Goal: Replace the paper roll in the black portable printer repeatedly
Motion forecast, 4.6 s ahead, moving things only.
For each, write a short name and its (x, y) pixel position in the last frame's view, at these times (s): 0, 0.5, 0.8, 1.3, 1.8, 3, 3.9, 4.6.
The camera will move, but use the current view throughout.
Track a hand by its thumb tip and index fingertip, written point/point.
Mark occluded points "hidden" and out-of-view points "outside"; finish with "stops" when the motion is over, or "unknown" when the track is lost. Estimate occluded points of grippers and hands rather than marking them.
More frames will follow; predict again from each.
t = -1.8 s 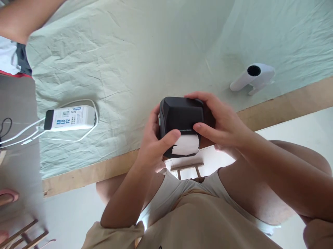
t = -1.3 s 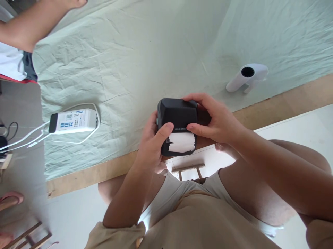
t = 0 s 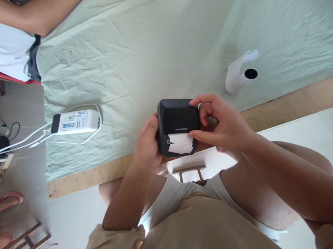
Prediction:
black portable printer: (178, 126) (181, 117) (181, 118) (180, 118) (180, 117) (180, 116) (180, 117) (181, 119)
thick white paper roll with small core: (181, 142) (182, 128) (183, 129) (240, 81) (210, 93) stops
thin white paper roll with wide black core: (242, 80) (242, 80) (242, 80) (242, 80) (242, 80) (235, 76) (240, 76) (182, 113)
left hand: (161, 109)/(167, 117) (161, 108)/(169, 118) (160, 112)/(169, 118) (156, 112)/(168, 115) (156, 107)/(169, 115) (155, 110)/(170, 113) (157, 109)/(171, 116) (175, 117)/(174, 117)
right hand: (190, 132)/(188, 111) (191, 110)/(187, 113) (186, 126)/(172, 111) (214, 83)/(221, 82) (200, 103)/(202, 88) (228, 89)/(228, 69) (231, 87)/(233, 63) (190, 110)/(183, 117)

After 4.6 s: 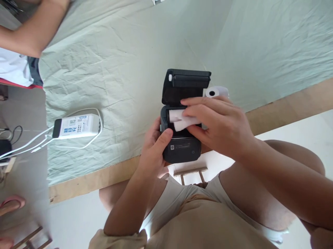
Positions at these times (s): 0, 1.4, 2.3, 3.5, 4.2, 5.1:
black portable printer: (182, 123) (182, 122) (180, 131) (180, 123) stops
thin white paper roll with wide black core: (182, 118) (184, 135) (186, 150) (180, 132) (304, 37) (244, 74)
left hand: (175, 121)/(174, 121) (183, 134)/(162, 108) (174, 122)/(173, 113) (165, 114)/(167, 126) (154, 110)/(169, 122) (155, 109)/(172, 120)
right hand: (190, 114)/(183, 121) (202, 110)/(206, 79) (189, 133)/(211, 131) (192, 112)/(198, 120) outside/(253, 31) (207, 101)/(211, 79)

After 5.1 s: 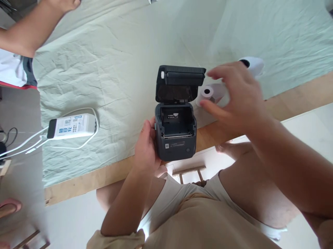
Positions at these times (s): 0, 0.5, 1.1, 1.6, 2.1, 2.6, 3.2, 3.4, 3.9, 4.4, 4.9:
black portable printer: (176, 120) (176, 120) (177, 121) (176, 119) (177, 129) (175, 129) (174, 128) (175, 128) (178, 121) stops
thick white paper roll with small core: (206, 95) (225, 83) (179, 118) (176, 133) (182, 146) (180, 147) (177, 146) (179, 146) (180, 132) (244, 68) (214, 93)
left hand: (150, 108)/(168, 119) (164, 117)/(169, 114) (169, 118)/(169, 117) (174, 126)/(158, 106) (179, 132)/(158, 108) (173, 123)/(169, 114) (158, 114)/(163, 121) (160, 111)/(163, 123) (166, 114)/(166, 122) (164, 115)/(170, 118) (163, 116)/(169, 119)
right hand: (203, 100)/(206, 78) (211, 97)/(218, 77) (185, 116)/(174, 118) (178, 148)/(183, 151) (198, 116)/(195, 100) (181, 131)/(176, 105) (187, 132)/(182, 108) (187, 132)/(183, 108) (185, 114)/(182, 116) (233, 71)/(227, 54) (199, 97)/(205, 91)

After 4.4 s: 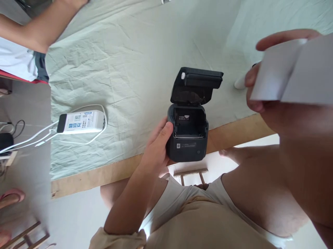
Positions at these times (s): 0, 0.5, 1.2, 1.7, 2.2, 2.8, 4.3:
black portable printer: (188, 122) (188, 120) (188, 120) (187, 120) (188, 122) (188, 120) (186, 129)
thick white paper roll with small core: (278, 71) (227, 96) (213, 98) stops
thin white paper roll with wide black core: (241, 82) (241, 82) (250, 75) (259, 85) (194, 119) (190, 133) (190, 146)
left hand: (176, 116)/(179, 119) (175, 116)/(179, 120) (171, 113)/(180, 121) (179, 117)/(180, 118) (180, 120)/(181, 120) (187, 126)/(182, 122) (168, 110)/(177, 119)
right hand: (257, 74)/(248, 57) (210, 99)/(216, 93) (235, 86)/(242, 64) (233, 100)/(252, 55) (198, 117)/(196, 124) (184, 150)/(185, 148) (199, 130)/(220, 135)

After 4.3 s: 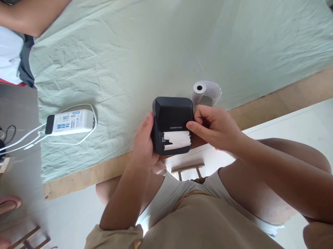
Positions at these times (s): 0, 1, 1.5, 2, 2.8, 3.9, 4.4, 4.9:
black portable printer: (173, 124) (172, 125) (175, 116) (175, 115) (174, 114) (172, 115) (174, 116) (174, 125)
thick white paper roll with small core: (199, 92) (199, 92) (199, 92) (199, 92) (199, 92) (175, 120) (175, 130) (178, 142)
thin white paper roll with wide black core: (176, 140) (175, 142) (175, 127) (278, 37) (231, 77) stops
left hand: (153, 105)/(166, 115) (156, 110)/(160, 124) (156, 110)/(162, 122) (155, 108)/(165, 118) (153, 108)/(163, 117) (164, 115)/(165, 118) (177, 129)/(163, 108) (181, 134)/(163, 108)
right hand: (186, 124)/(206, 128) (182, 135)/(204, 124) (181, 114)/(183, 116) (276, 19)/(231, 35) (222, 80)/(227, 59) (182, 118)/(182, 124) (195, 122)/(196, 119) (194, 117)/(188, 93)

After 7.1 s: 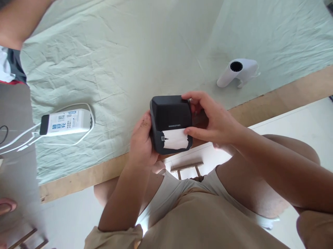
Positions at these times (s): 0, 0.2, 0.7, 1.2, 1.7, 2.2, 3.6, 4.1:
black portable printer: (171, 123) (173, 122) (175, 115) (173, 115) (173, 115) (172, 114) (172, 115) (174, 119)
thick white paper roll with small core: (175, 139) (176, 138) (176, 122) (227, 80) (205, 95) stops
thin white paper roll with wide black core: (231, 73) (231, 73) (231, 73) (231, 73) (231, 73) (240, 73) (170, 126) (175, 127)
left hand: (157, 106)/(160, 116) (155, 106)/(160, 117) (152, 108)/(161, 118) (143, 107)/(162, 108) (137, 101)/(164, 105) (143, 101)/(163, 108) (166, 116)/(166, 113) (177, 127)/(166, 112)
right hand: (183, 131)/(178, 101) (182, 127)/(181, 102) (179, 117)/(174, 112) (204, 89)/(214, 85) (213, 93)/(210, 72) (231, 77)/(233, 65) (177, 134)/(179, 140) (203, 108)/(201, 82)

